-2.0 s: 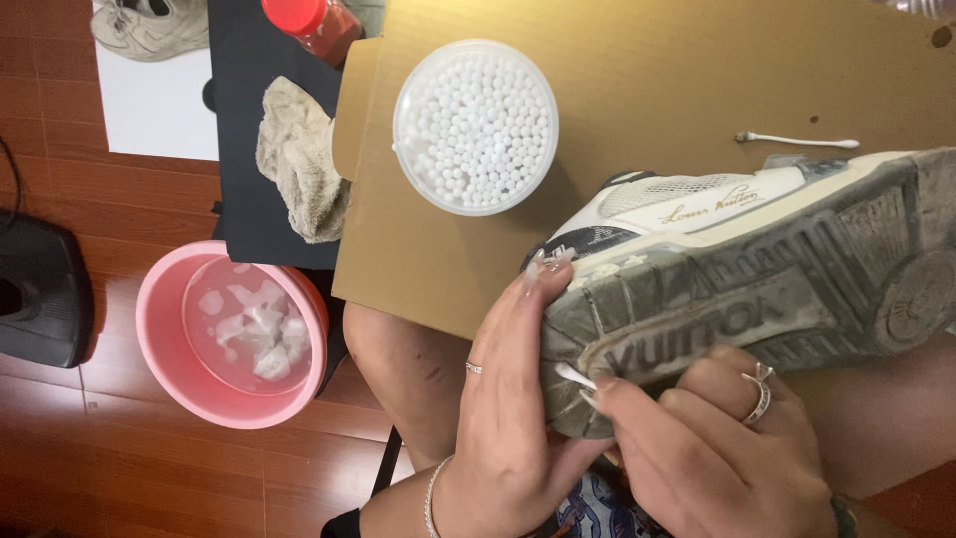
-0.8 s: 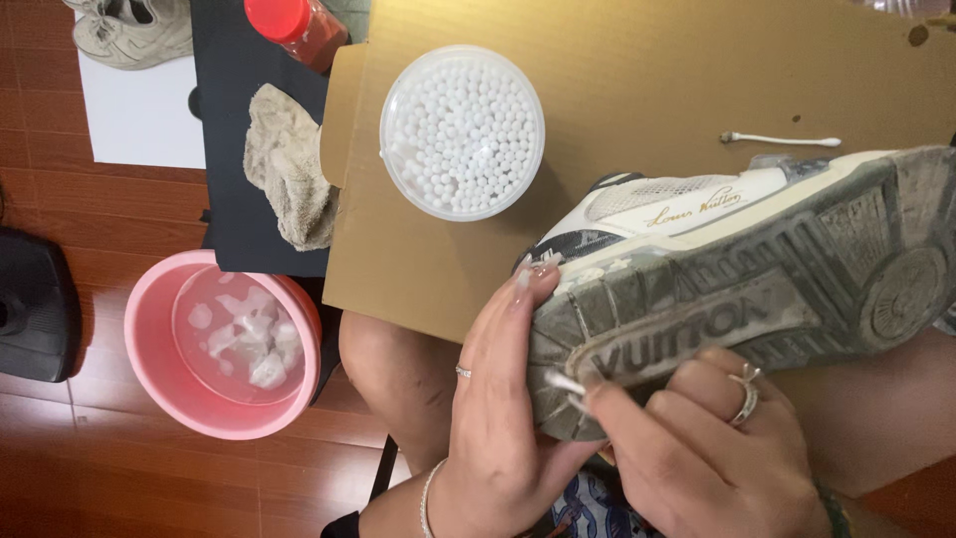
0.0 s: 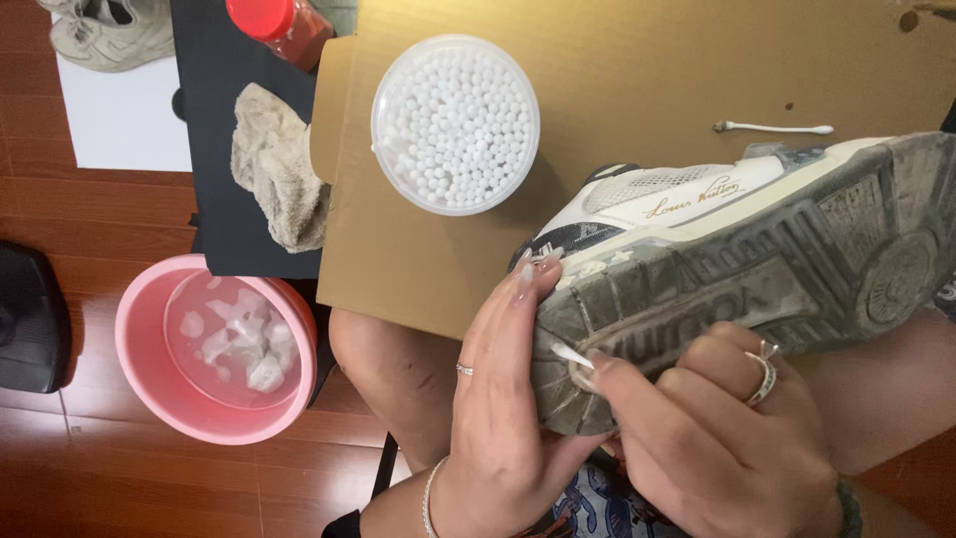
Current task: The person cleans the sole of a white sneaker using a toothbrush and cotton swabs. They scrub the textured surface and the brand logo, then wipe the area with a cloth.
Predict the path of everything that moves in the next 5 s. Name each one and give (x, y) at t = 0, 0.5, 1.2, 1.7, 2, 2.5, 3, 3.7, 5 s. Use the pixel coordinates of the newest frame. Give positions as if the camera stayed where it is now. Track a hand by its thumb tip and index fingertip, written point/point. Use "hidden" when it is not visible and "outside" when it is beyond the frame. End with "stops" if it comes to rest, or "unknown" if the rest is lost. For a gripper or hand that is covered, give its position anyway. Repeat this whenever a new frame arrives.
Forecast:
white cotton swab: (581, 360) (570, 359) (575, 366) (564, 362) (564, 363) (576, 372) (580, 360) (601, 354) (590, 386)
left hand: (626, 386)/(522, 281) (623, 397)/(518, 285) stops
right hand: (620, 376)/(610, 360) (612, 411)/(597, 369) (616, 413)/(595, 364) (617, 416)/(591, 364) (622, 417)/(599, 370) (607, 406)/(590, 362) (623, 410)/(602, 356) (633, 399)/(615, 356) (620, 401)/(609, 377)

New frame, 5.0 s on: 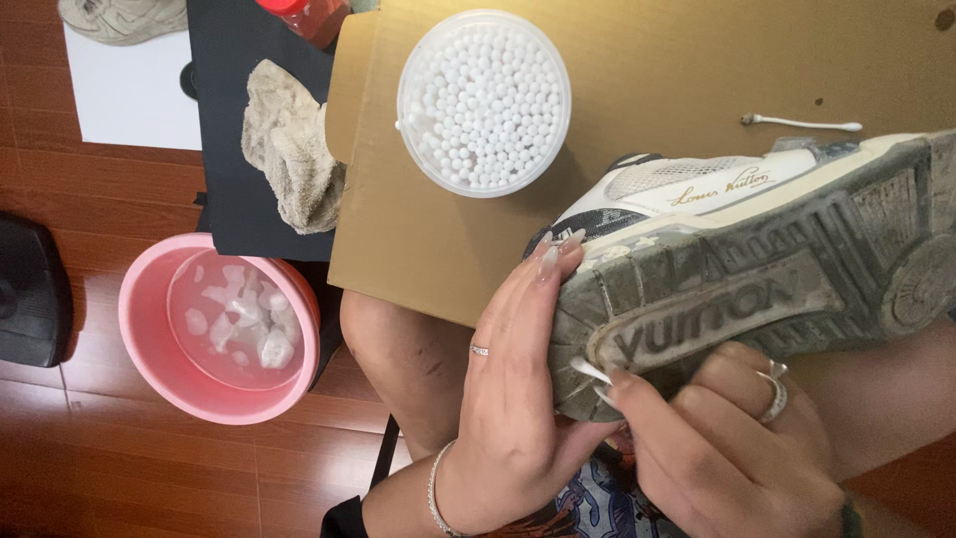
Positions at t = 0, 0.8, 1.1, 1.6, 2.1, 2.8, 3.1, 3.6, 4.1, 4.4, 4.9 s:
white cotton swab: (600, 375) (611, 386) (621, 397) (600, 395) (618, 402) (613, 407) (610, 400) (606, 406) (608, 401) (582, 418) (651, 347)
right hand: (630, 391)/(621, 366) (636, 406)/(634, 393) (654, 404)/(645, 393) (647, 410)/(628, 401) (645, 413)/(636, 391) (642, 409)/(639, 405) (643, 407)/(634, 404) (634, 421)/(636, 413) (620, 430)/(629, 409) (625, 417)/(616, 401) (680, 360)/(670, 351)

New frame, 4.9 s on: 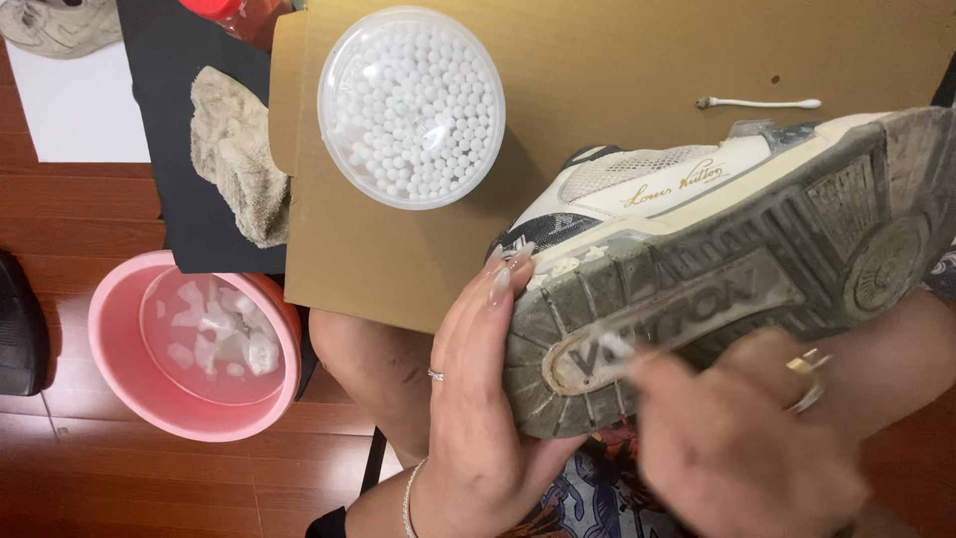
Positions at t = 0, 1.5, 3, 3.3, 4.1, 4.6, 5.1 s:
white sneaker with grey Vuitton sole: (720, 263) (725, 262) (750, 263) (741, 277) (729, 299) (601, 337) (585, 386)
white cotton swab: (621, 348) (592, 345) (594, 355) (838, 320) (810, 310) outside (763, 168)
left hand: (610, 390)/(497, 288) (614, 383)/(500, 278) (605, 398)/(500, 288) (602, 402)/(488, 291) (569, 406)/(471, 286) (482, 423)/(260, 361) (356, 438)/(231, 370)
right hand: (651, 360)/(639, 352) (635, 360)/(621, 344) (623, 362)/(614, 342) (776, 291)/(797, 283) (811, 301)/(803, 292) outside (883, 141)/(863, 108)

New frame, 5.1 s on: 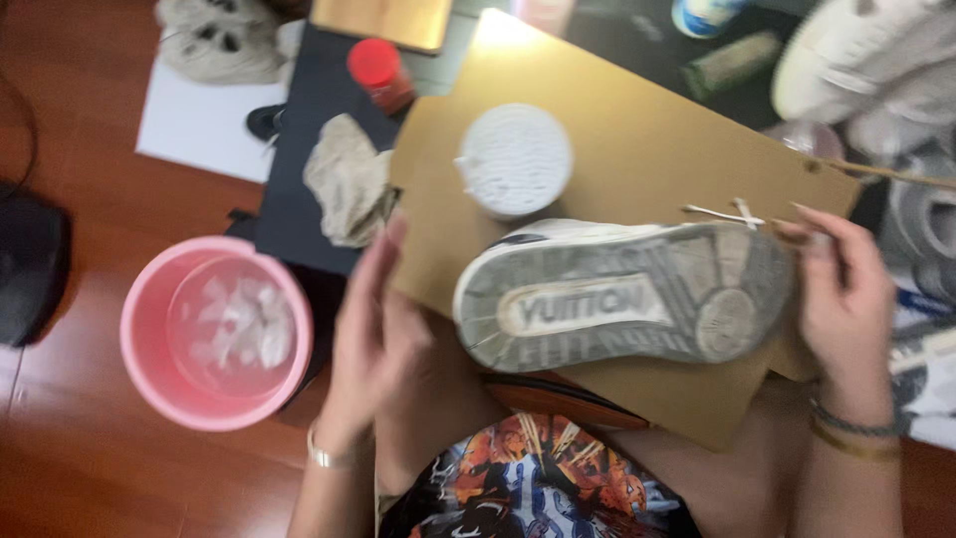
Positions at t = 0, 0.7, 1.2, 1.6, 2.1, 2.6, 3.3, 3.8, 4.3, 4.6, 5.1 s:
white sneaker with grey Vuitton sole: (624, 294) (624, 294) (624, 294) (624, 294) (624, 294) (624, 294) (636, 266) (614, 278) (623, 273) (627, 270) (612, 277)
stained off-white cloth: (350, 182) (312, 172) (219, 213) (506, 434) (686, 449) (836, 294) (574, 283) (707, 346) (747, 321) (531, 296) (732, 274)
left hand: (425, 328)/(374, 241) (259, 140)/(273, 148) (142, 227)/(152, 192) (494, 472)/(495, 428) (631, 506)/(636, 482) (544, 381)/(469, 220) (520, 314)/(511, 244) (537, 321)/(492, 234) (550, 324)/(495, 237) (533, 329)/(491, 257) (542, 331)/(490, 256)
right hand: (814, 233)/(804, 213) (928, 409)/(919, 358) (611, 510)/(597, 439) (564, 531)/(529, 404) (743, 467)/(770, 428) (808, 355)/(890, 307) (482, 339)/(506, 327) (686, 425)/(700, 411) (689, 357)/(712, 314) (463, 380)/(445, 329) (760, 307)/(740, 269)

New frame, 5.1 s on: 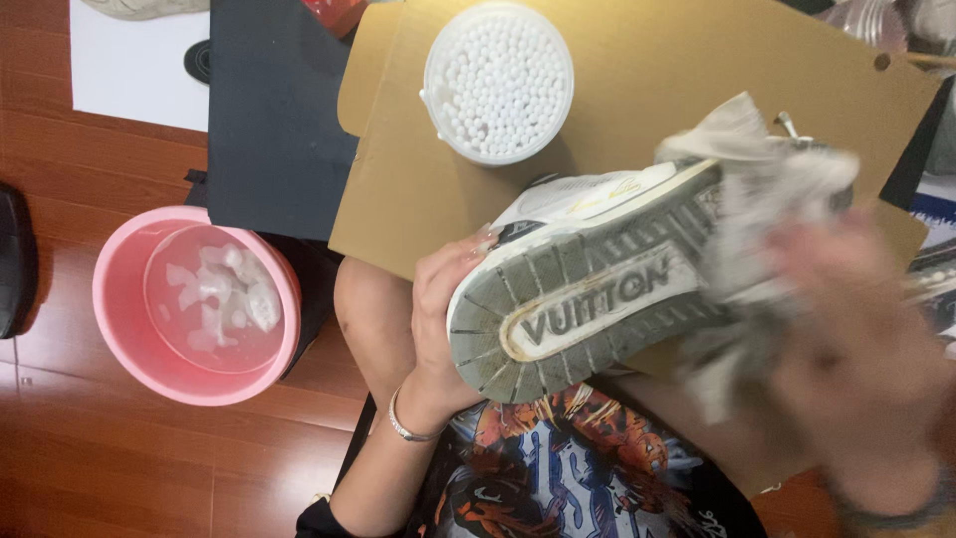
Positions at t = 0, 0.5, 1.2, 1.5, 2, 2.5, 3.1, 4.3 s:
stained off-white cloth: (762, 239) (798, 217) (705, 197) (865, 199) (673, 241) (724, 216) (717, 220) (863, 179)
left hand: (547, 331)/(476, 261) (541, 327)/(470, 260) (549, 337)/(471, 257) (553, 341)/(470, 260) (548, 329)/(472, 255) (551, 336)/(473, 254) (545, 335)/(471, 257) (507, 308)/(460, 255)
right hand: (806, 285)/(781, 242) (815, 318)/(807, 264) (755, 299)/(719, 287) (895, 262)/(884, 214) (661, 354)/(617, 313) (785, 320)/(739, 290) (663, 345)/(636, 333) (878, 233)/(851, 174)

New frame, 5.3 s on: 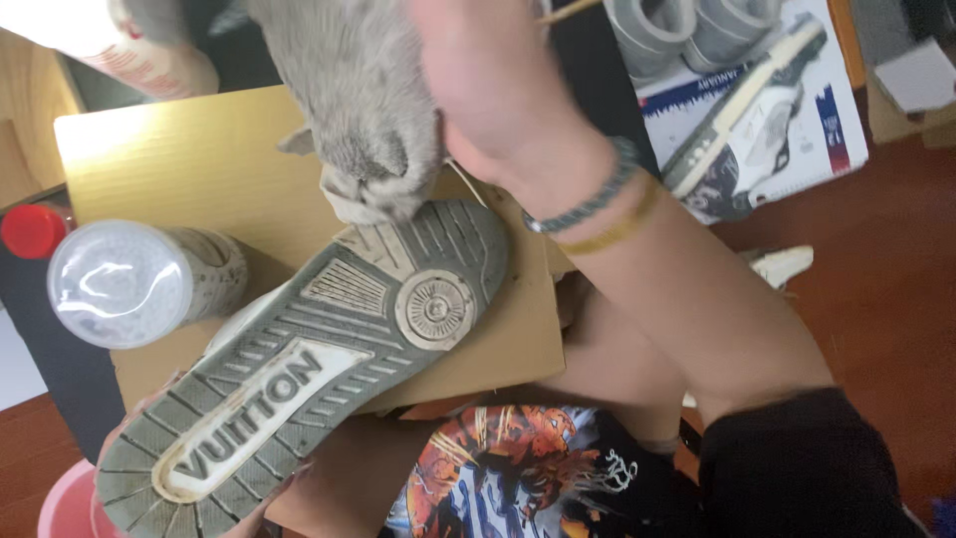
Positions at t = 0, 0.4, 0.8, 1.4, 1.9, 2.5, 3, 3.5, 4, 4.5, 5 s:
white sneaker with grey Vuitton sole: (299, 366) (293, 377) (294, 372) (299, 378) (323, 367) (323, 367) (323, 367) (323, 367) (323, 367) (343, 347) (352, 343)
white cotton swab: (468, 184) (468, 184) (468, 184) (529, 231) (433, 379) outside outside outside outside (239, 536) outside
left hand: (255, 423)/(164, 379) (245, 410)/(153, 366) (222, 413)/(128, 371) (233, 446)/(136, 387) outside (376, 482)/(370, 493) (336, 522)/outside (340, 531)/outside (353, 497)/(362, 490) (321, 507)/(51, 465) (308, 469)/(128, 412)

